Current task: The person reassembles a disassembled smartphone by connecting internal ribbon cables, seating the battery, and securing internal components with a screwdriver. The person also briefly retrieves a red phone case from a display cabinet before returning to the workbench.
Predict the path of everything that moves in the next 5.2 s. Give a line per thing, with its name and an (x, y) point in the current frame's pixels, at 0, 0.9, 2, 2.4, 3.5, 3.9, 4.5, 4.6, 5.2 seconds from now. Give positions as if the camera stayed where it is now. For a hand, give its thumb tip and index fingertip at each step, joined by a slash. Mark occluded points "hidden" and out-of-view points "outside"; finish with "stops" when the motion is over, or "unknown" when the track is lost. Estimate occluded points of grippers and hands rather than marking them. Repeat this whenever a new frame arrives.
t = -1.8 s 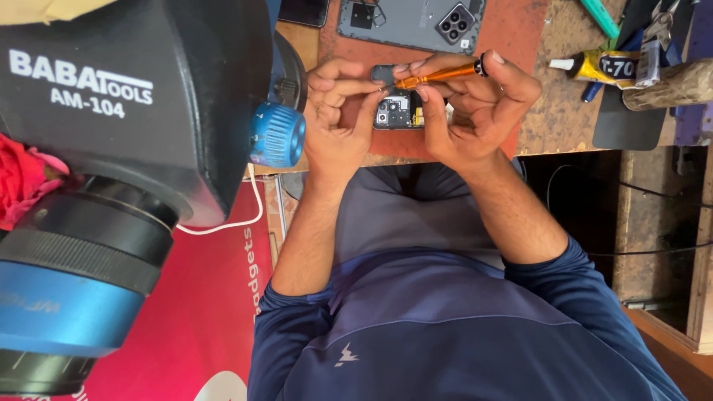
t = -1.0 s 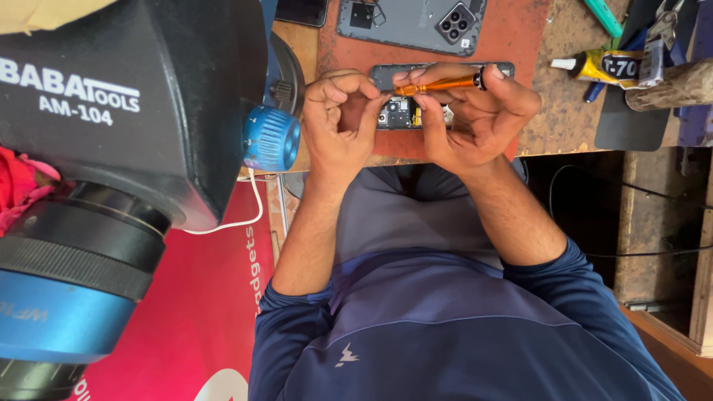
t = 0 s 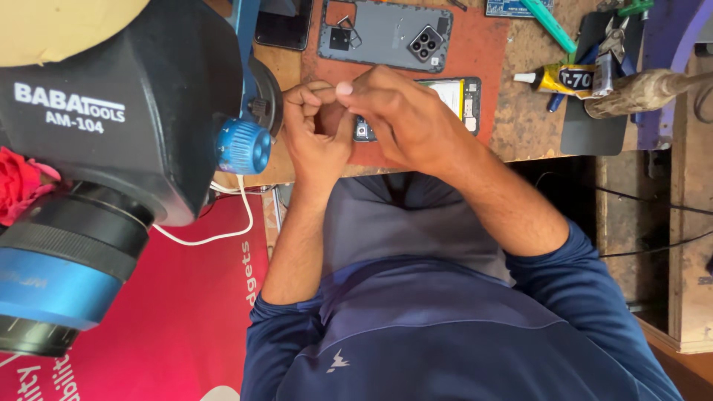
orange precision screwdriver: (380, 91) (346, 75) (345, 73) (338, 80) (504, 21) (560, 74) (573, 77) (561, 70) (529, 62)
left hand: (352, 106)/(319, 95) (330, 126)/(316, 96) (340, 111)/(310, 72) (339, 108)/(309, 70) (353, 61)/(355, 46) (407, 22)/(397, 20) (401, 21)/(393, 23) (404, 31)/(398, 31) (395, 100)/(385, 85)
right hand: (359, 106)/(347, 88) (356, 88)/(353, 57) (340, 92)/(340, 50) (334, 95)/(334, 53) (471, 46)/(544, 19) (535, 83)/(624, 68) (542, 82)/(636, 73) (537, 75)/(625, 60) (508, 75)/(574, 45)

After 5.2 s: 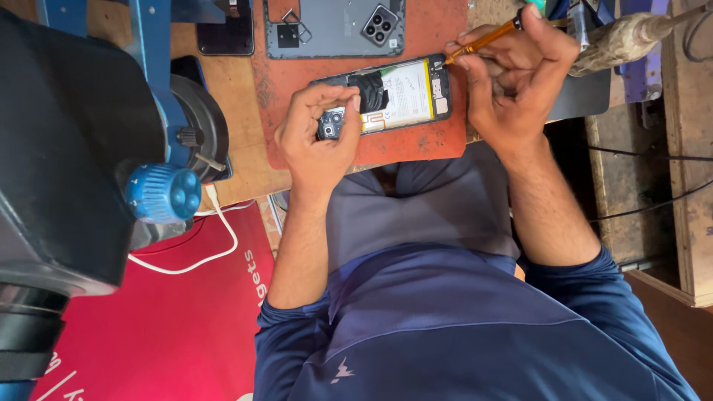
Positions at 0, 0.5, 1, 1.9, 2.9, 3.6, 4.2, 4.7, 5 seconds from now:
orange precision screwdriver: (486, 39) (463, 40) (462, 35) (547, 54) (503, 152) (503, 154) (496, 128) (484, 108) (482, 109)
left hand: (352, 101)/(335, 87) (359, 101)/(348, 91) (359, 102)/(352, 94) (374, 111)/(359, 109) (442, 146)/(414, 135) (439, 141)/(411, 132) (449, 125)/(425, 113) (428, 119)/(431, 102) (432, 120)/(432, 104)
right hand: (468, 55)/(530, 15) (440, 61)/(485, 21) (439, 52)/(483, 14) (515, 64)/(610, 41) (482, 157)/(561, 155) (481, 154)/(549, 162) (481, 133)/(536, 128) (475, 117)/(520, 103) (475, 117)/(516, 103)

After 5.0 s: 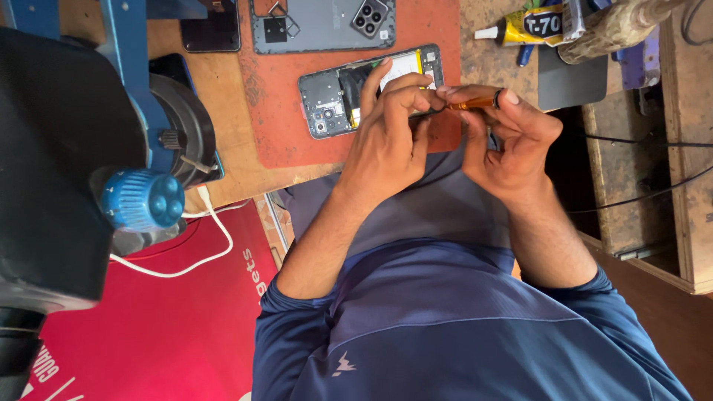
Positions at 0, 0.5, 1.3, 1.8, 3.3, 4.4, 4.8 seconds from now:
orange precision screwdriver: (471, 104) (473, 102) (472, 92) (464, 92) (330, 118) (317, 90) (316, 87)
left hand: (421, 116)/(420, 101) (430, 117)/(420, 100) (336, 8)/(330, 4) unknown
right hand: (465, 112)/(505, 97) (452, 114)/(489, 101) (445, 106)/(497, 80) (438, 102)/(487, 71) (338, 124)/(327, 118) (330, 93)/(315, 70) (327, 94)/(316, 68)

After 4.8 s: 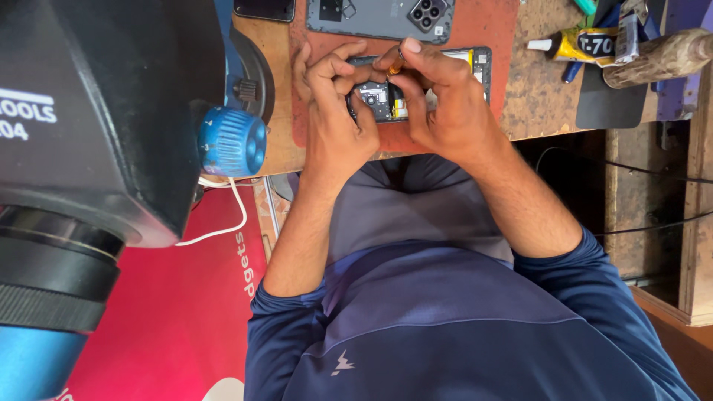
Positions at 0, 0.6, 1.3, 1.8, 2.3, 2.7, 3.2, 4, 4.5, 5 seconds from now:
orange precision screwdriver: (396, 66) (399, 65) (404, 66) (403, 67) (397, 66) hidden hidden (401, 57) (436, 58) (424, 81)
left hand: (356, 94)/(350, 67) (361, 92)/(350, 65) (356, 93)/(347, 65) (356, 93)/(346, 65) (353, 92)/(343, 63) (349, 36)/(354, 19) outside (348, 69)/(329, 49) (375, 91)/(336, 70) (377, 94)/(338, 71)
right hand: (398, 76)/(410, 44) (401, 76)/(415, 40) (402, 80)/(426, 47) (401, 78)/(423, 47) (387, 84)/(408, 50) (389, 83)/(402, 55) (390, 81)/(413, 48) (387, 75)/(413, 35) (409, 78)/(468, 42) (406, 98)/(467, 72)

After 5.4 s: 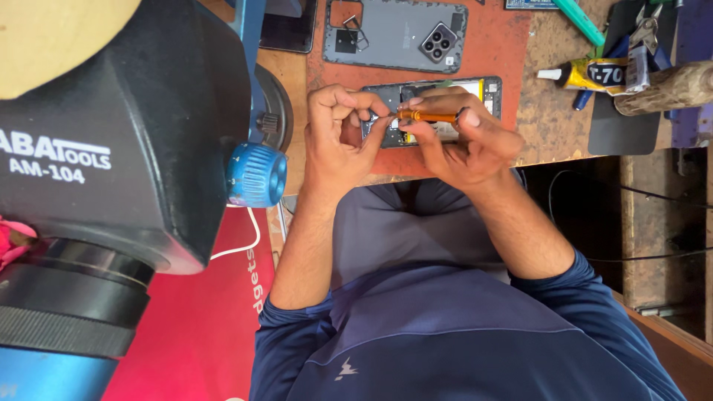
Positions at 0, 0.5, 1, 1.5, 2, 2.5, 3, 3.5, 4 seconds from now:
orange precision screwdriver: (430, 116) (407, 133) (420, 82) (416, 82) (403, 62) (402, 64) (406, 65) (407, 72) (426, 65)
left hand: (386, 117)/(350, 100) (388, 117)/(355, 101) (372, 110)/(362, 88) (369, 112)/(360, 87) (327, 98)/(322, 76) (337, 100)/(332, 74) (341, 65)/(343, 50) (365, 33)/(356, 37) (371, 36)/(357, 37)
right hand: (411, 125)/(465, 116) (405, 122)/(420, 129) (422, 92)/(446, 73) (409, 90)/(433, 68) (394, 88)/(423, 41) (390, 85)/(419, 43) (394, 84)/(422, 47) (396, 82)/(423, 47) (410, 76)/(450, 41)

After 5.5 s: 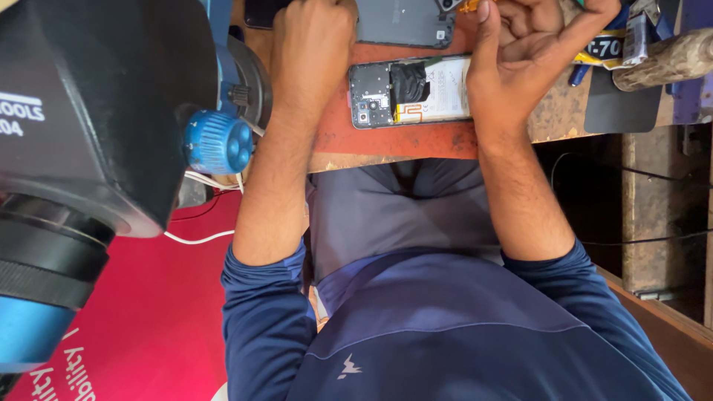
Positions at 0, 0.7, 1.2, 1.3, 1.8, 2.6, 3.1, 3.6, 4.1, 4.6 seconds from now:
orange precision screwdriver: (470, 6) (472, 22) (406, 94) (402, 94) (389, 112) (377, 126) (383, 119) (354, 119) (354, 117) (357, 113)
left hand: (344, 23)/(340, 25) (346, 82)/(329, 65) (360, 116)/(315, 98) (360, 115)/(313, 97) (360, 116)/(316, 102) (355, 112)/(309, 103) (356, 110)/(311, 101) (353, 118)/(308, 109) (339, 140)/(316, 111) (352, 134)/(315, 111)
right hand: (487, 9)/outside (454, 37)/outside (396, 111)/(445, 77) (392, 112)/(439, 82) (381, 124)/(415, 103) (366, 126)/(382, 122) (370, 125)/(392, 116) (364, 121)/(360, 111) (361, 120)/(357, 101) (355, 124)/(360, 94)

